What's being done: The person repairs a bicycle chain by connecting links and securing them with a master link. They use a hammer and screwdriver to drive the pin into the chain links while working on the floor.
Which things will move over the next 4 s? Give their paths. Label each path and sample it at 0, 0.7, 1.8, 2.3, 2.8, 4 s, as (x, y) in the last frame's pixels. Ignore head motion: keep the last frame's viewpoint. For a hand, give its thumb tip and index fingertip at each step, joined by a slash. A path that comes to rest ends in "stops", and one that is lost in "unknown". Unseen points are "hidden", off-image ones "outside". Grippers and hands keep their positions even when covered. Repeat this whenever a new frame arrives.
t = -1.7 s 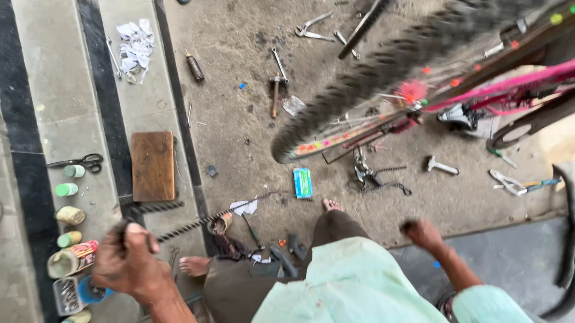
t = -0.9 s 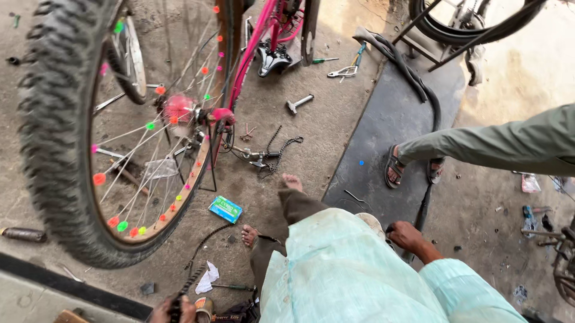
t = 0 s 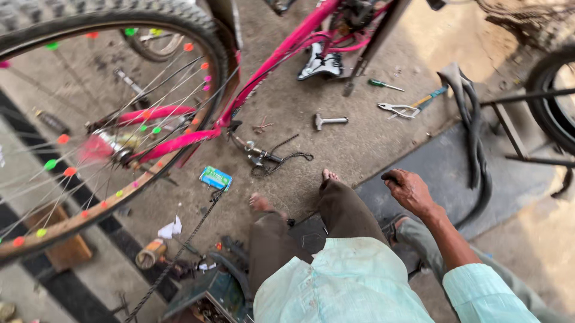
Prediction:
long bicycle chain: (180, 254) (258, 202) (285, 159) (266, 178) (269, 176) (298, 155)
steel hammer: (329, 121) (329, 121) (329, 121) (329, 121) (329, 121) (310, 115)
left hand: (148, 287)/(143, 280) (250, 212)/(245, 205) (325, 147)/(330, 136) (347, 108)/(340, 96) (343, 106)/(338, 102) (326, 134)/(325, 136)
right hand: (390, 182)/(386, 178) (381, 172)/(379, 171) (358, 99)/(353, 96) unknown

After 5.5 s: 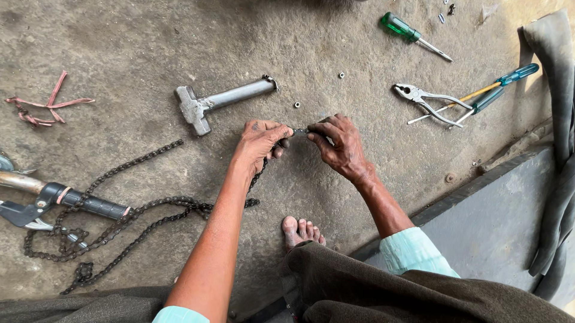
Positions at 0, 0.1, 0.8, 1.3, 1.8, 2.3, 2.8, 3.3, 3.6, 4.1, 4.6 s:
steel hammer: (218, 100) (218, 100) (218, 100) (218, 100) (210, 104) (218, 91) (359, 138) (324, 111) (315, 109) (321, 107) (313, 110)
left hand: (289, 129)/(289, 137) (290, 125)/(290, 134) (281, 112)/(278, 102) (282, 113)/(280, 106) (279, 108)/(270, 93) (277, 117)/(275, 110) (282, 110)/(279, 106) (280, 112)/(280, 105) (279, 115)/(279, 107) (279, 113)/(281, 107) (276, 118)/(279, 116)
right hand: (310, 138)/(311, 129) (311, 134)/(313, 126) (315, 106)/(316, 100) (313, 109)/(315, 103) (252, 97)/(240, 83) (230, 82)/(219, 71) (359, 136)/(355, 123) (325, 127)/(348, 90) (316, 124)/(333, 84) (320, 123)/(346, 82) (319, 125)/(333, 83)

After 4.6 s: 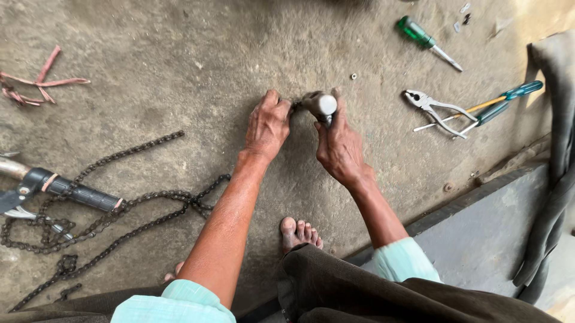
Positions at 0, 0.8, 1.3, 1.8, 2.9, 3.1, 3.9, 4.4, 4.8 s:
long bicycle chain: (193, 201) (195, 198) (196, 193) (198, 191) (206, 174) stops
steel hammer: (322, 108) (330, 106) (337, 111) (323, 167) hidden hidden (333, 177) stops
thin metal rod: hidden hidden hidden hidden outside outside outside hidden (372, 208)
left hand: (280, 113)/(284, 111) (279, 118)/(283, 114) (279, 113)/(282, 107) (287, 116)/(285, 106) outside outside outside (265, 188)/(266, 181) (296, 168)/(296, 165)
right hand: (327, 124)/(346, 82) (335, 123)/(341, 104) (331, 131)/(340, 107) (335, 150)/(333, 134) unknown

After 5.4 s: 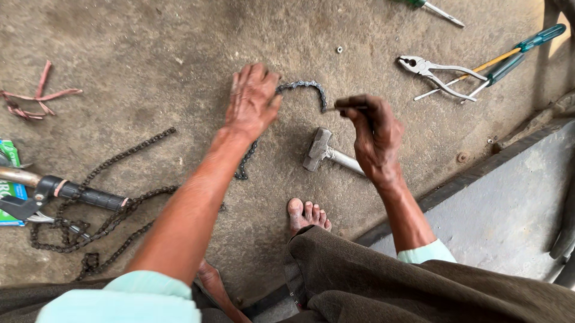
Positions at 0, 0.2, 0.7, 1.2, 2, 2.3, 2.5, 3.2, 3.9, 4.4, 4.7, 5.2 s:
long bicycle chain: (241, 170) (186, 193) (187, 194) (189, 195) (190, 194) (190, 193) (189, 194) (199, 187) stops
steel hammer: (334, 155) (334, 155) (334, 155) (334, 155) (334, 155) (334, 155) (334, 155) (334, 155) (334, 155) (326, 155) (335, 172) (338, 136)
thin metal rod: (343, 108) (332, 94) (328, 92) (285, 75) (323, 69) (324, 71) (325, 73) (359, 76) (381, 100) (313, 133) (296, 149) (291, 147)
left hand: (279, 99)/(275, 81) (286, 98)/(286, 80) (285, 92)/(286, 86) (286, 95)/(287, 88) (286, 97)/(286, 80) (284, 99)/(284, 79) (284, 99)/(283, 80) (313, 68)/(314, 60) (352, 100)/(357, 89) (299, 121)/(300, 118) (290, 145)/(290, 140) (285, 152)/(290, 145)
right hand: (350, 107)/(352, 97) (346, 100)/(348, 91) (347, 98)/(350, 90) (314, 81)/(313, 72) (366, 66)/(368, 52) (369, 65)/(370, 55) (366, 67)/(368, 59) (397, 68)/(391, 71) (352, 116)/(338, 121) (334, 174)/(339, 148) (338, 191)/(345, 171) (333, 166)/(351, 135)

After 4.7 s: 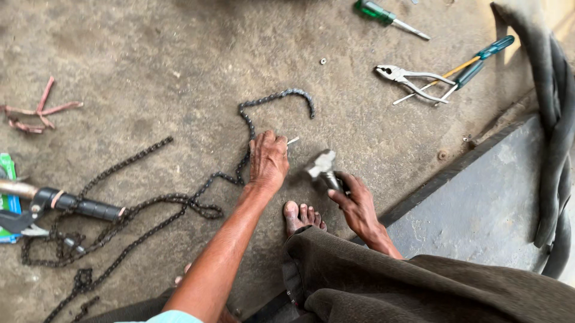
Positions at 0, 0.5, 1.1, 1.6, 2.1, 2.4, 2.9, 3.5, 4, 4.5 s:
steel hammer: (327, 174) (327, 136) (311, 142) (309, 147) (327, 135) (323, 140) (316, 136) (312, 146) (320, 136) (313, 143)
left hand: (282, 151)/(282, 146) (278, 158)/(283, 151) (283, 160)/(283, 153) (283, 162)/(283, 150) (280, 163)/(281, 156) (280, 162)/(281, 155) (279, 165)/(279, 159) (286, 167)/(285, 160) (280, 165)/(281, 157) (282, 164)/(281, 156)
right hand: (330, 191)/(336, 172) (325, 165)/(339, 135) (319, 162)/(324, 136) (313, 171)/(319, 143) (326, 162)/(337, 133) (322, 164)/(328, 139) (317, 164)/(322, 143) (317, 164)/(321, 139) (320, 161)/(327, 136) (317, 168)/(323, 141)

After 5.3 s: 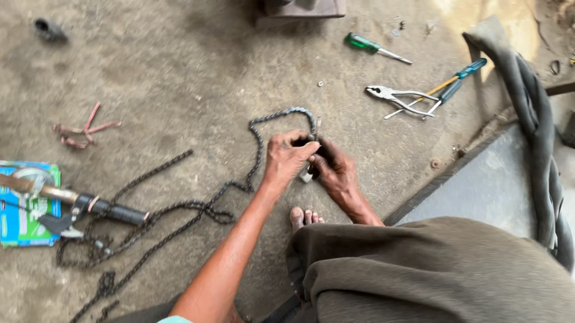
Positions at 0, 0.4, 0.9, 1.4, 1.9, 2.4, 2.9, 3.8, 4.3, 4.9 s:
thin metal rod: (318, 130) (398, 150) (355, 147) (404, 152) (365, 156) (329, 109) (307, 108) (291, 102) stops
left hand: (315, 145)/(310, 144) (279, 136)/(277, 129) (258, 109)/(257, 97) (226, 82)/(225, 74) (245, 102)/(243, 91) (275, 126)/(271, 112) (272, 122)/(271, 114) stops
right hand: (314, 160)/(316, 142) (382, 165)/(390, 154) (371, 166)/(374, 159) (386, 165)/(389, 161) (371, 167)/(372, 158) (334, 125)/(332, 116) (314, 96)/(315, 81) (298, 99)/(298, 94) (296, 102)/(295, 95) (295, 104)/(294, 97)

